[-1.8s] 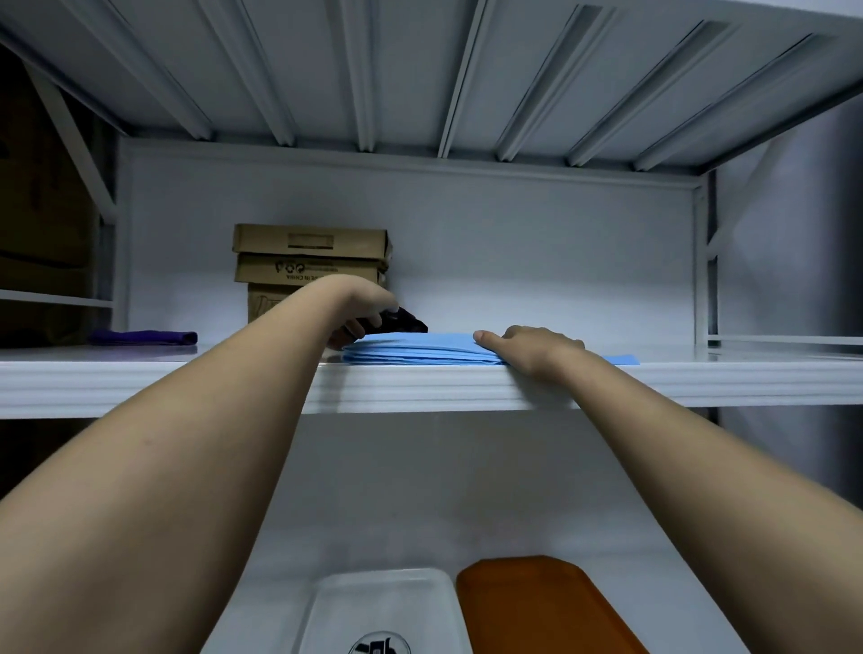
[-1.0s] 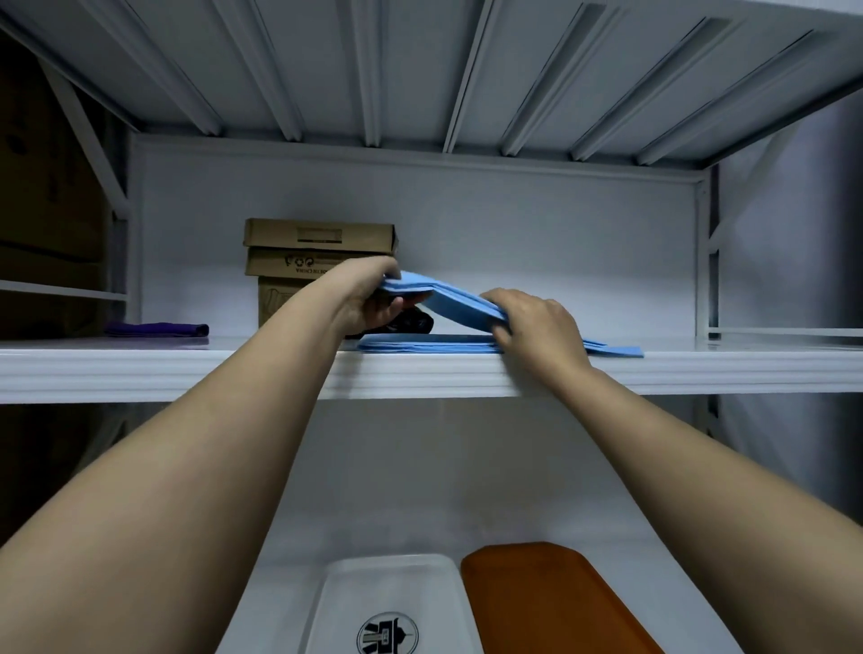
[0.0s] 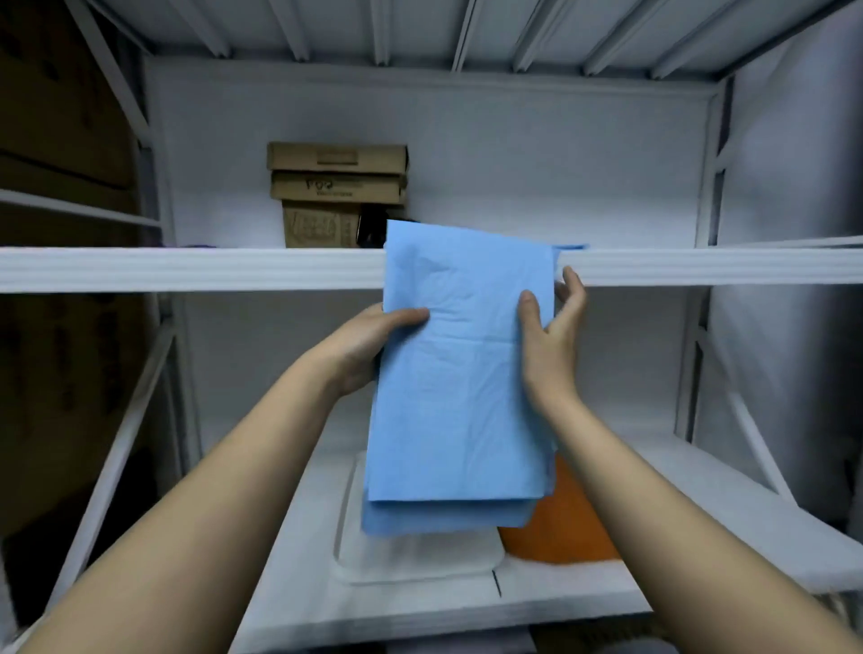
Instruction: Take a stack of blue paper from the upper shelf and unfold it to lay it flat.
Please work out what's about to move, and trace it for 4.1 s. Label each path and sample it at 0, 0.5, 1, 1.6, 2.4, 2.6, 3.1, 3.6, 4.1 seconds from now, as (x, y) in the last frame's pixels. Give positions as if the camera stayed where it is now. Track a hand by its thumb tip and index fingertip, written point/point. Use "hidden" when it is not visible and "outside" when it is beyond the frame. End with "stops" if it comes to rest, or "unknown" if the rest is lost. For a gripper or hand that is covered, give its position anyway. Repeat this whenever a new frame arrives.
blue and white paper pad: (464, 375) (434, 503) (454, 475) (461, 456) (542, 497) (552, 509) (546, 514) (541, 508) (498, 496)
left hand: (429, 311)/(439, 309) (400, 442)/(410, 442) (418, 473)/(423, 460) (451, 473)/(444, 467) (479, 513)/(486, 501) (486, 519)/(496, 515) (502, 528)/(493, 514) (526, 544)/(503, 517) (461, 408)/(476, 422)
right hand: (524, 293)/(561, 272) (465, 469)/(467, 457) (489, 442)/(494, 434) (501, 477)/(503, 473) (602, 488)/(600, 460) (628, 492)/(614, 463) (598, 520)/(611, 512) (587, 490)/(589, 490) (458, 424)/(457, 420)

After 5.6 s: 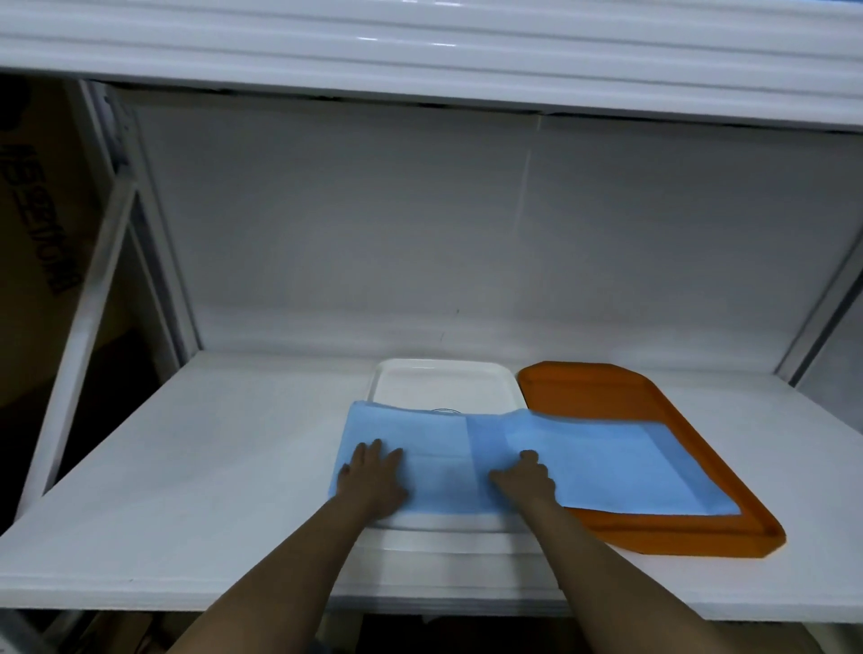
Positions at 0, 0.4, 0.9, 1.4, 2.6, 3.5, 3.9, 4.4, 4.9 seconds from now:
blue and white paper pad: (519, 452) (540, 458) (528, 466) (430, 467) (400, 469) (454, 467) (449, 468) (453, 458) (455, 461)
left hand: (406, 485)/(399, 440) (468, 511)/(445, 440) (381, 367)/(392, 364) (221, 364)/(247, 368) (338, 430)/(298, 403) (398, 431)/(398, 400) (380, 420)/(385, 392) (395, 420)/(409, 369) (373, 426)/(372, 420)
right hand: (493, 471)/(522, 457) (477, 453)/(484, 458) (429, 376)/(423, 360) (283, 452)/(296, 397) (407, 467)/(416, 431) (519, 423)/(516, 398) (521, 422)/(516, 399) (535, 396)/(535, 390) (548, 440)/(560, 407)

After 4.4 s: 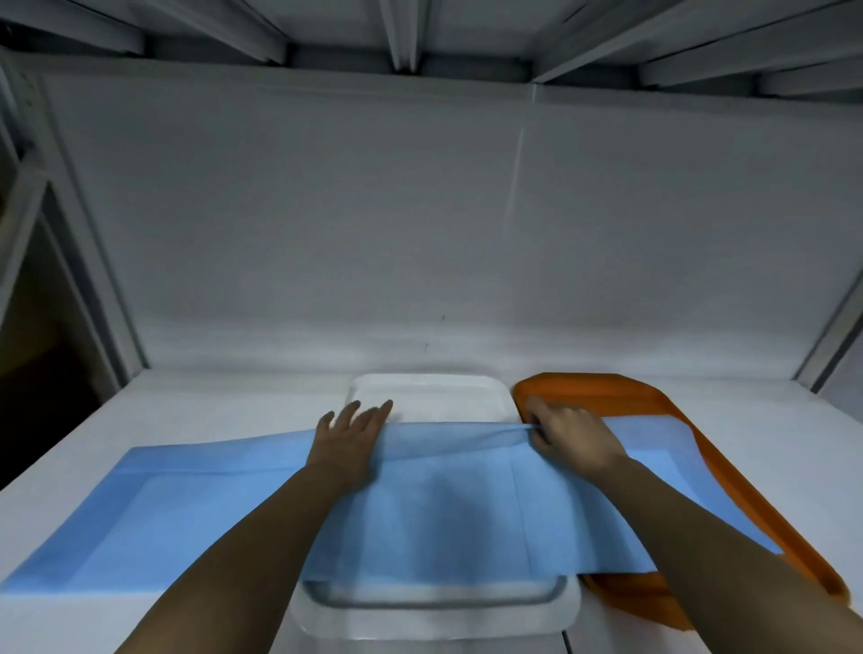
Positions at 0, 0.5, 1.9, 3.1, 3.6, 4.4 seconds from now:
blue and white paper pad: (438, 502) (438, 518) outside (422, 638) (421, 630) (419, 589)
left hand: (368, 455)/(384, 390) (334, 470)/(332, 464) outside (323, 573)/(349, 559) (365, 527)/(372, 536) (316, 420)/(322, 404)
right hand: (537, 422)/(536, 414) (558, 489)/(571, 444) outside (493, 572)/(485, 559) (464, 561)/(467, 556) (519, 425)/(511, 418)

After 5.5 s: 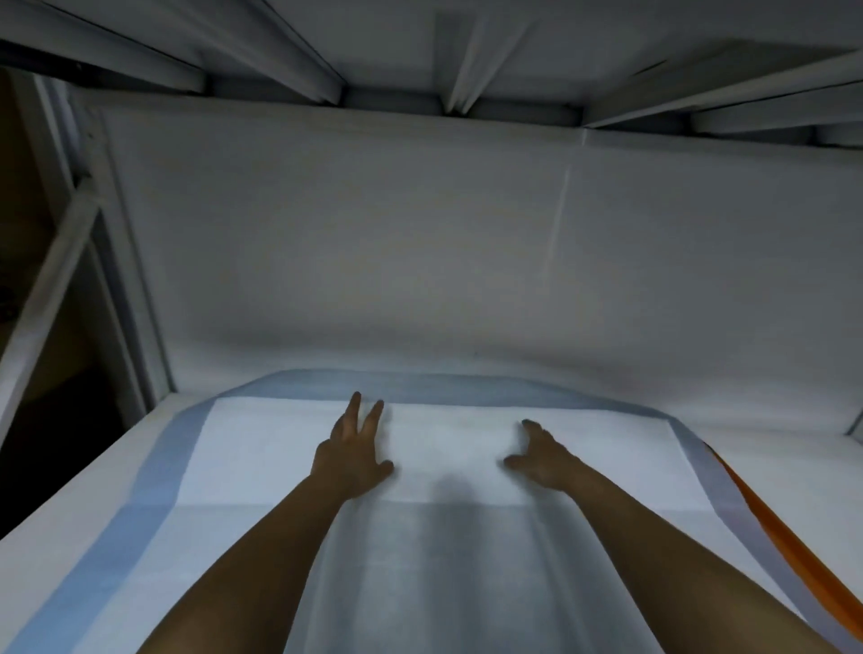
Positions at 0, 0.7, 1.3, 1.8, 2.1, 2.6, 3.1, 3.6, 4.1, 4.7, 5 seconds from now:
blue and white paper pad: (445, 533) (453, 572) (467, 588) (466, 603) outside outside outside outside outside outside outside
left hand: (395, 458)/(379, 396) (419, 520)/(400, 471) (506, 644)/(469, 580) outside/(462, 607) outside outside outside outside/(477, 638) outside outside/(556, 646) (520, 533)/(518, 527)
right hand: (501, 458)/(523, 419) (529, 509)/(552, 473) (509, 606)/(540, 555) outside/(529, 599) outside outside outside outside outside outside outside

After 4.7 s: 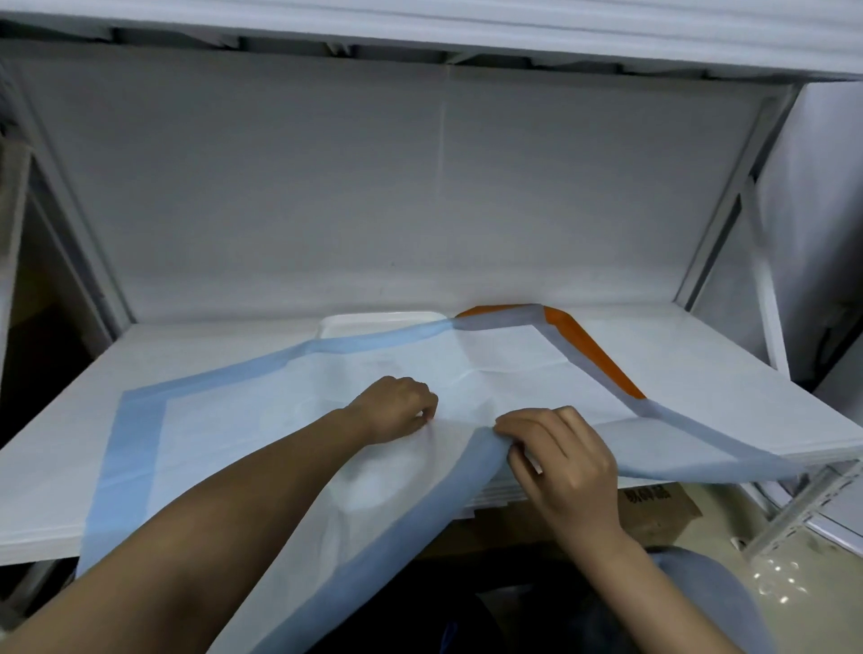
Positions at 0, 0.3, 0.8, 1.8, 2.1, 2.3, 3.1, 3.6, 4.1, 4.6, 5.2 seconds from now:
blue and white paper pad: (411, 429) (397, 385) (391, 365) (407, 384) (436, 387) (458, 392) (483, 400) (484, 406) (471, 406) (477, 414) (445, 403)
left hand: (426, 410)/(429, 408) (392, 334)/(390, 329) (328, 210)/(325, 205) (471, 217)/(439, 225) (412, 250)/(379, 262) (379, 277)/(347, 283) (266, 324)/(260, 327) (219, 300)/(227, 316) (405, 292)/(398, 242) (365, 327)/(359, 329) (286, 269)/(292, 276)
right hand: (516, 425)/(504, 417) (542, 369)/(532, 366) (588, 225)/(570, 226) (484, 234)/(487, 237) (519, 234)/(520, 243) (541, 231)/(543, 239) (578, 254)/(582, 262) (586, 265)/(588, 274) (542, 253)/(541, 260) (564, 254)/(563, 258) (587, 246)/(585, 251)

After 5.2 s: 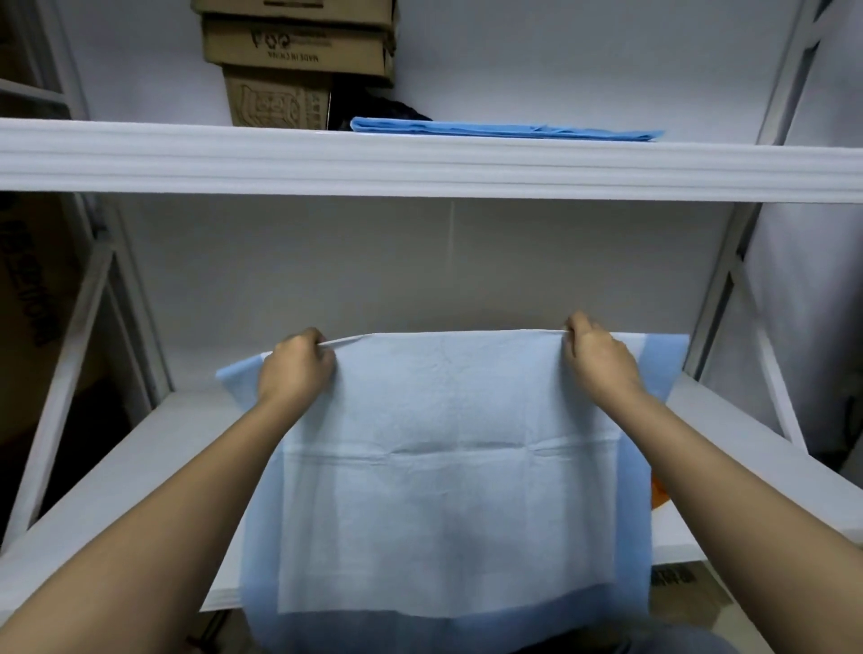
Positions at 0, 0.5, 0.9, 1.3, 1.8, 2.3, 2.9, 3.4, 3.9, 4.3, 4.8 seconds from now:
blue and white paper pad: (452, 472) (431, 456) (441, 469) (437, 489) (432, 468) (425, 449) (418, 445) (426, 458) (421, 465) stops
left hand: (316, 351)/(321, 356) (275, 318)/(267, 322) (233, 320)/(220, 324) (284, 316)/(279, 324) (322, 360)/(328, 364) (347, 400)/(341, 379) (377, 436)/(368, 414) (391, 459)/(375, 429) (537, 553)/(532, 487) (558, 540)/(558, 483) (579, 516)/(577, 511)
right hand: (574, 330)/(574, 333) (607, 317)/(602, 322) (665, 321)/(645, 307) (583, 316)/(575, 314) (519, 351)/(506, 349) (495, 383)/(492, 364) (448, 421)/(456, 412) (513, 462)/(523, 448) (623, 503)/(632, 493) (629, 509)/(626, 523) (623, 505)/(621, 511)

